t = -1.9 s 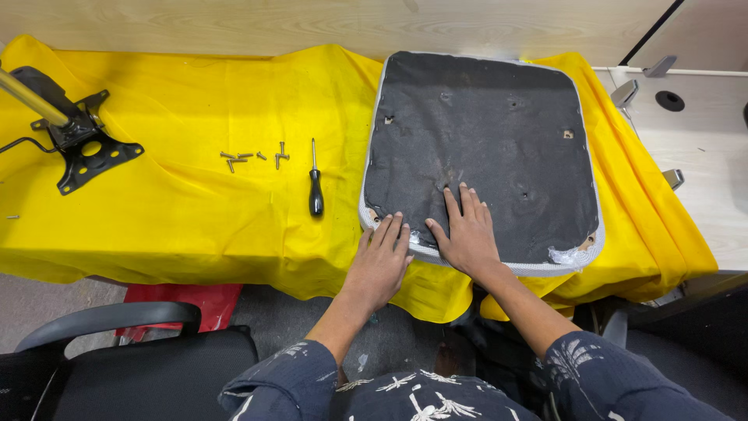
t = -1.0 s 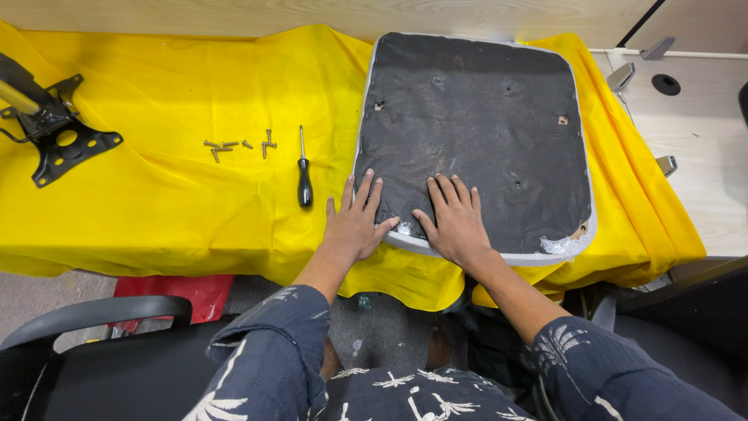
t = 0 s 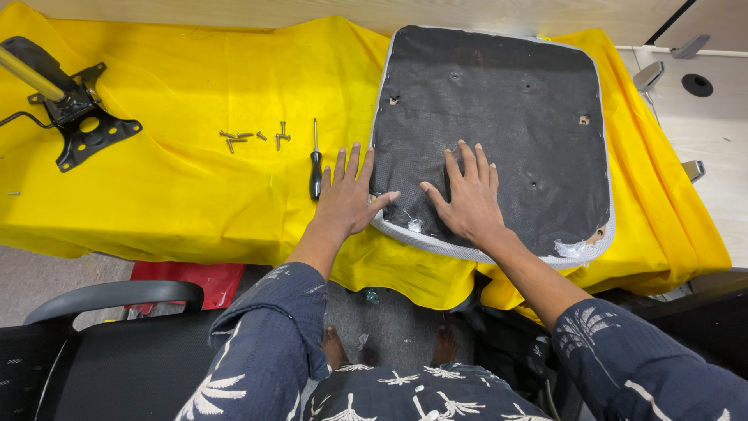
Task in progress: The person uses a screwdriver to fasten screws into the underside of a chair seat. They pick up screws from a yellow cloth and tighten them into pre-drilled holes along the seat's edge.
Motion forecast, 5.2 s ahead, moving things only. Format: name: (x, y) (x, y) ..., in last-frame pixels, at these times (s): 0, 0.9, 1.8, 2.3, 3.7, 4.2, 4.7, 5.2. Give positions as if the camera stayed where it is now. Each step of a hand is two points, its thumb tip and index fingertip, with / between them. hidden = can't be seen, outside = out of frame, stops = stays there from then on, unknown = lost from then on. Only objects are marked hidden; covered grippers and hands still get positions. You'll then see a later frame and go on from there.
black-handled screwdriver: (316, 159) (316, 159) (316, 159) (316, 159) (316, 159) (316, 159) (333, 181) (331, 174)
small metal screw: (261, 136) (261, 136) (261, 136) (261, 136) (261, 136) (262, 131) (253, 138) (256, 170)
left hand: (398, 196)/(369, 148) (318, 200)/(286, 166) (276, 174)/(259, 162) (281, 169)/(270, 153) (289, 176)/(275, 164) (286, 168)/(274, 158) (282, 169)/(278, 164) (287, 191)/(281, 186)
right hand: (424, 186)/(450, 152) (359, 204)/(361, 165) (333, 190)/(336, 170) (325, 187)/(319, 160) (324, 195)/(314, 165) (340, 199)/(345, 155) (343, 201)/(345, 173) (342, 214)/(366, 176)

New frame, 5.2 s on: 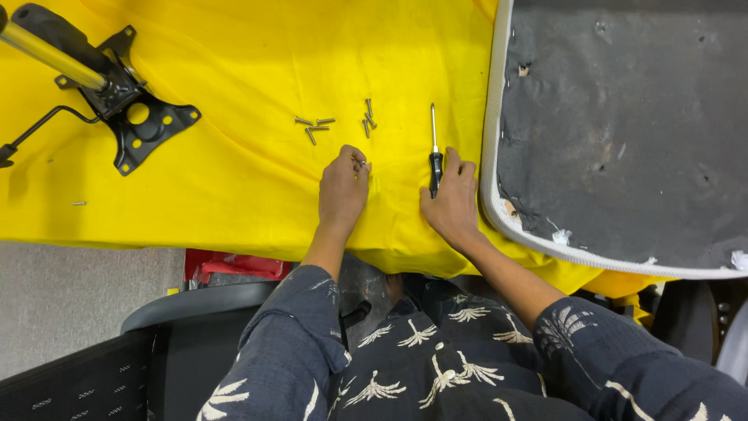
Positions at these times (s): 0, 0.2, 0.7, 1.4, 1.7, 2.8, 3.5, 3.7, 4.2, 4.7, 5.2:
black-handled screwdriver: (436, 160) (429, 161) (453, 158) (554, 164) (571, 170) (575, 157) (566, 162) (573, 161) (558, 170) stops
small metal screw: (361, 164) (358, 166) (435, 158) (502, 195) (509, 204) (510, 193) (508, 198) (507, 198) (502, 206) stops
left hand: (367, 166)/(360, 161) (364, 169)/(357, 162) (423, 167)/(419, 157) (463, 183)/(460, 170) (462, 186)/(460, 175) (465, 190)/(468, 174) (472, 192)/(466, 176) (464, 192)/(464, 177) (475, 192)/(466, 178) (474, 196)/(465, 175) (476, 194)/(475, 179)
right hand: (424, 189)/(452, 147) (422, 194)/(448, 158) (446, 188)/(452, 183) (501, 157)/(512, 158) (509, 151)/(513, 157) (509, 154)/(513, 158) (504, 158)/(508, 161) stops

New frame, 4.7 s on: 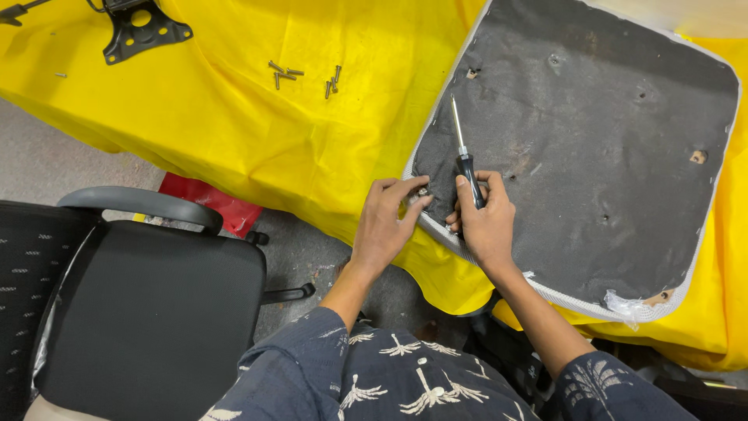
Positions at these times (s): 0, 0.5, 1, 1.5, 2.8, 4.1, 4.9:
left hand: (427, 201)/(423, 179) (429, 201)/(432, 187) (440, 202)/(436, 184) (437, 203)/(440, 180) (436, 203)/(434, 169) (438, 204)/(434, 176) (432, 201)/(432, 177)

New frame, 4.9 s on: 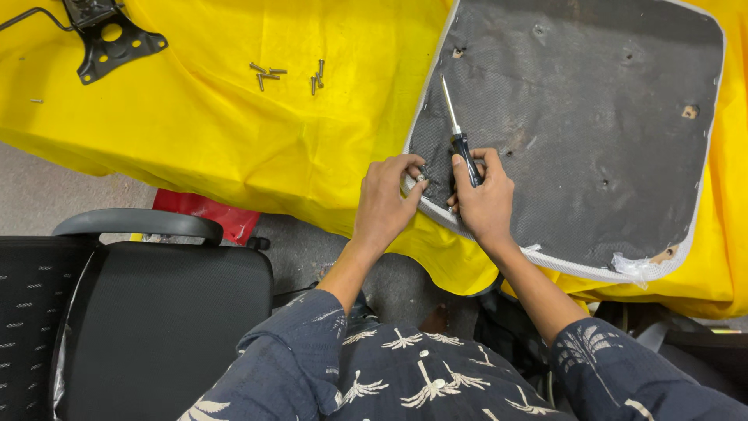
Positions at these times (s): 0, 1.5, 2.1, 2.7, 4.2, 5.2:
black-handled screwdriver: (458, 137) (465, 140) (497, 146) (466, 153) (444, 150) (465, 149)
left hand: (423, 186)/(419, 162) (430, 184)/(420, 156) (427, 180)/(418, 165) (423, 178)/(419, 167) (428, 177)/(420, 165) (434, 188)/(429, 178)
right hand: (456, 158)/(462, 161) (466, 172)/(473, 164) (512, 139)/(534, 118) (471, 148)/(490, 121) (446, 138)/(464, 102) (473, 140)/(458, 103)

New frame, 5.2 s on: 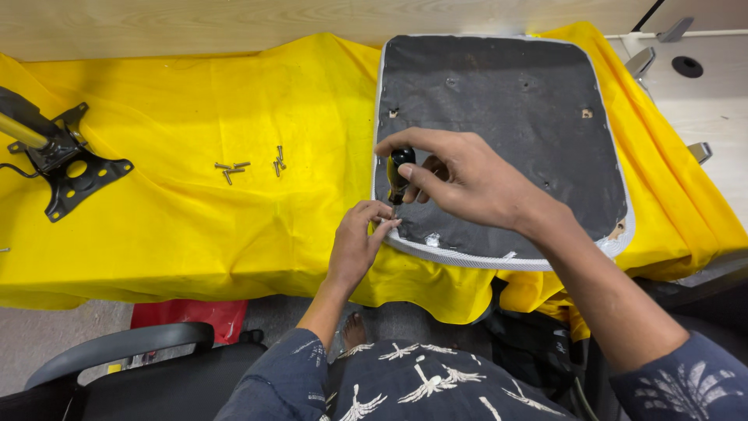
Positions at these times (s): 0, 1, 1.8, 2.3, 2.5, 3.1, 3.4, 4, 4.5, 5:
black-handled screwdriver: (399, 181) (392, 190) (399, 188) (401, 191) (399, 190) (409, 195) (414, 189) (410, 186) stops
right hand: (402, 173)/(383, 148) (392, 181)/(375, 156) (415, 189)/(386, 165) (396, 195)/(386, 164) (419, 193)/(390, 169) (425, 202)/(393, 176) (405, 186)/(397, 146) (403, 184)/(398, 149) (416, 183)/(396, 151) (419, 179)/(397, 146)

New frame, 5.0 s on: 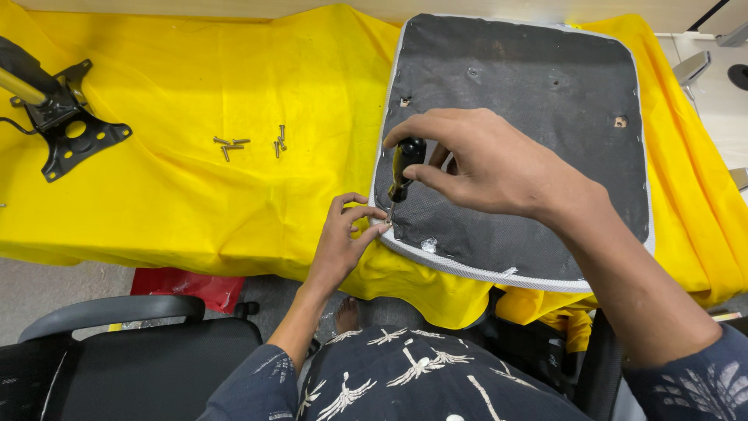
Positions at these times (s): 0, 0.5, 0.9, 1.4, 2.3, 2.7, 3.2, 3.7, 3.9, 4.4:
right hand: (413, 178)/(392, 139) (419, 177)/(393, 149) (406, 171)/(407, 140) (400, 172)/(395, 134) (399, 175)/(389, 146) (387, 180)/(401, 142) (390, 173)/(399, 138) (394, 177)/(414, 146) (398, 183)/(384, 154) (389, 187)/(382, 151)

